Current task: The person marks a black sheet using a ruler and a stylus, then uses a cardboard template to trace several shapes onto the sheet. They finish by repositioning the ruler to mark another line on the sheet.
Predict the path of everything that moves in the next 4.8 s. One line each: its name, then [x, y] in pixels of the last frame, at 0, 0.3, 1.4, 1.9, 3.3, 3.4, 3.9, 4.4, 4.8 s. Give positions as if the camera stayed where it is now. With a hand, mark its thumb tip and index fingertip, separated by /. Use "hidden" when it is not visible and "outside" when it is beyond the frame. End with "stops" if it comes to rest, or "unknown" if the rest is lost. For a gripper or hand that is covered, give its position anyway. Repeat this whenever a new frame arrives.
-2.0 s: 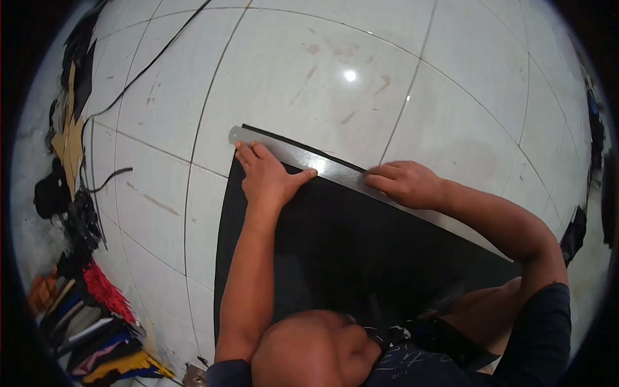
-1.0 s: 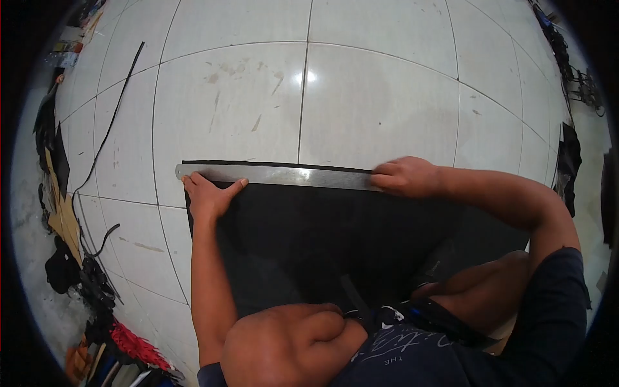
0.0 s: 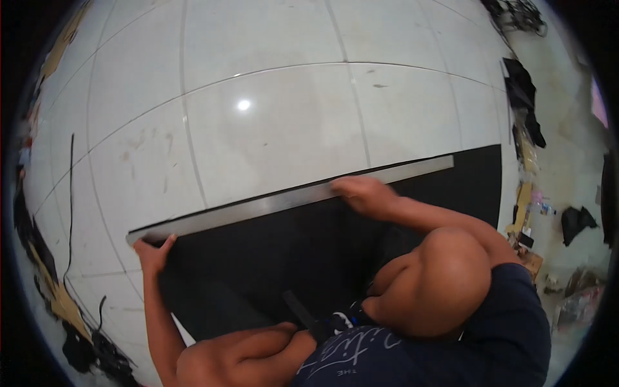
long steel ruler: [290, 198] [303, 196] [304, 197] [301, 195] [418, 191] [440, 185] [454, 177] [450, 168] [440, 168]
thin yellow stylus: [337, 186] [371, 177] [438, 164] [352, 191] [473, 188] [478, 185] [487, 174] [489, 168] [482, 169]
left hand: [172, 237]/[143, 237] [170, 237]/[141, 236] [169, 238]/[140, 238] [169, 237]/[139, 236] [288, 274]/[265, 235] [281, 262]/[267, 222] [389, 200]/[380, 180] [365, 197]/[358, 182] [364, 212]/[356, 192]
right hand: [345, 196]/[337, 189] [366, 180]/[363, 175] [434, 159]/[434, 158] [348, 193]/[346, 186] [460, 182]/[465, 185] [469, 178]/[476, 182] [479, 167]/[485, 168] [482, 159]/[486, 159] [474, 161]/[478, 157]

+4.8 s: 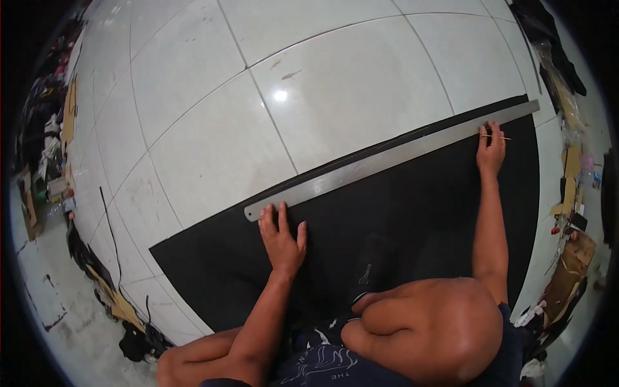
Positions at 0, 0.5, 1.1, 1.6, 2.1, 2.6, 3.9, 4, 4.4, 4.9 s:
long steel ruler: [411, 150] [406, 147] [415, 144] [416, 142] [406, 145] [404, 147] [436, 136] [435, 135] [439, 132] [440, 131]
thin yellow stylus: [495, 136] [495, 133] [495, 131] [495, 131] [494, 132] [495, 132] [495, 132] [495, 132] [474, 127] [432, 132]
left hand: [302, 223]/[282, 205] [303, 224]/[275, 203] [303, 225]/[276, 202] [302, 224]/[276, 202] [302, 224]/[276, 202] [304, 225]/[276, 203] [364, 209]/[352, 174] [398, 203]/[394, 165] [425, 191]/[417, 149] [419, 189]/[414, 147]
right hand: [481, 127]/[489, 120] [481, 125]/[489, 119] [481, 123]/[488, 117] [480, 123]/[488, 117] [480, 123]/[488, 117] [480, 123]/[489, 116] [481, 123]/[489, 118] [481, 124]/[489, 118] [472, 123]/[462, 120] [427, 132]/[425, 129]

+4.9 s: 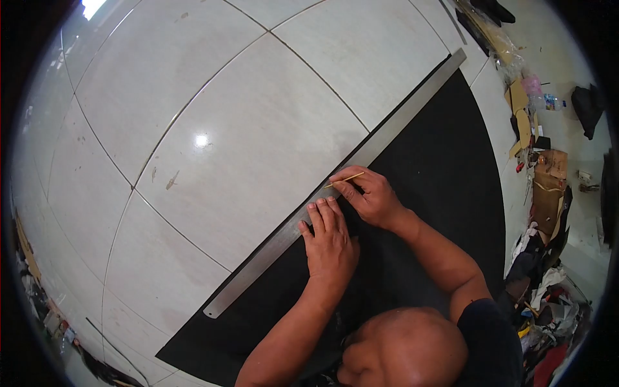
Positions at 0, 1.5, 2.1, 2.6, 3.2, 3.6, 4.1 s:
long steel ruler: [356, 163] [352, 165] [357, 162] [354, 159] [327, 206] [273, 277] [257, 294]
thin yellow stylus: [344, 180] [460, 50] [434, 83] [309, 222] [326, 247] [292, 291] [278, 283]
left hand: [353, 238]/[331, 199] [367, 239]/[332, 195] [367, 239]/[333, 195] [361, 236]/[343, 205] [307, 313]/[281, 284] [239, 359]/[223, 343] [222, 370]/[207, 363]
right hand: [338, 186]/[335, 179] [455, 49]/[455, 52] [432, 81]/[430, 82] [307, 226]/[305, 217] [321, 255]/[317, 242] [290, 299]/[284, 292] [292, 303]/[286, 293]

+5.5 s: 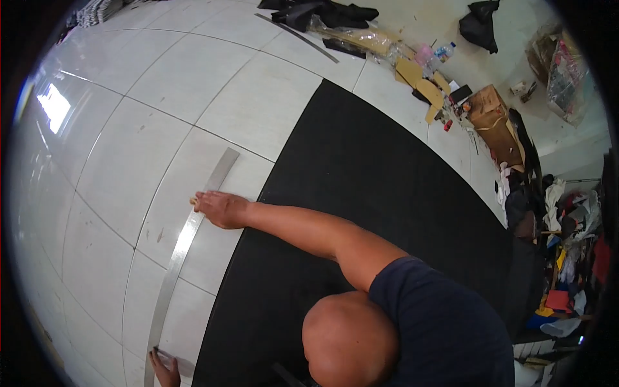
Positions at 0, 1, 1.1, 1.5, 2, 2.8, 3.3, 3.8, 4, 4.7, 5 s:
long steel ruler: [177, 259] [166, 273] stops
thin yellow stylus: [195, 201] [345, 133] [344, 134] [344, 136] hidden hidden hidden hidden hidden hidden hidden
wide rectangular cardboard template: hidden hidden hidden hidden hidden [411, 68] [416, 68] [420, 50] [425, 42] [357, 144] [358, 141]
left hand: [171, 360]/[152, 348] [290, 277]/[259, 242] [289, 280]/[257, 244] [289, 275]/[258, 240] [292, 277]/[257, 238] [277, 279]/[245, 248] [288, 263]/[256, 242] [289, 258]/[257, 239] [296, 252]/[260, 236] [329, 187]/[309, 188] [374, 156]/[353, 149]
right hand: [208, 213]/[199, 208] [340, 139]/[338, 133] [339, 139]/[337, 133] [337, 138]/[337, 131] [416, 119]/[414, 120] [403, 77]/[404, 64] [409, 60]/[409, 58] [427, 41]/[425, 42] [440, 42]/[437, 42] [426, 114]/[435, 114] [426, 120]/[432, 123]

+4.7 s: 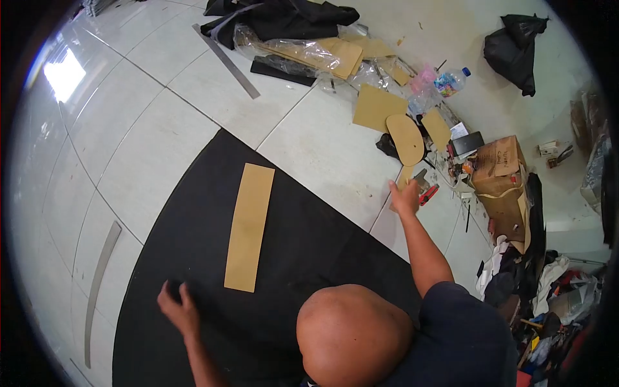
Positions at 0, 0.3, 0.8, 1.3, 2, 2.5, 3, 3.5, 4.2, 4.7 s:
long steel ruler: [95, 290] [95, 290] [95, 290] [95, 290] [95, 290] [95, 290] [95, 297] [96, 300] [96, 326] [129, 354]
wide rectangular cardboard template: [249, 226] [251, 223] [254, 232] [252, 239] [226, 258] stops
narrow cardboard strip: [403, 181] [397, 188] [327, 238] [267, 240] [227, 276] stops
left hand: [182, 288]/[165, 283] [247, 261]/[217, 249] [252, 275]/[248, 263] [205, 346]/[193, 330] outside outside outside outside outside outside
right hand: [388, 182]/[405, 182] [389, 188]/[400, 191] [320, 247]/[319, 245] [291, 254]/[286, 234] [203, 249]/[189, 230] [121, 333]/[108, 316] [106, 290]/[95, 273] [105, 282]/[99, 269] [116, 333]/[107, 320] [130, 339]/[120, 331]

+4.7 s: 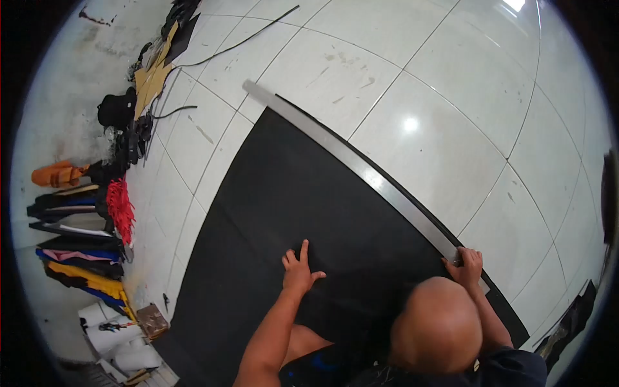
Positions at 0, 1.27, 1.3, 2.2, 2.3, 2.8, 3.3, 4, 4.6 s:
long steel ruler: [372, 177] [362, 194] [365, 195] [377, 188] [378, 188] [371, 183] stops
left hand: [324, 276]/[302, 241] [289, 125]/[273, 107] [288, 125]/[272, 106] [292, 125]/[272, 106] stops
right hand: [444, 261]/[457, 250] [458, 313]/[466, 311] [455, 318]/[463, 317] [467, 289]/[481, 284] stops

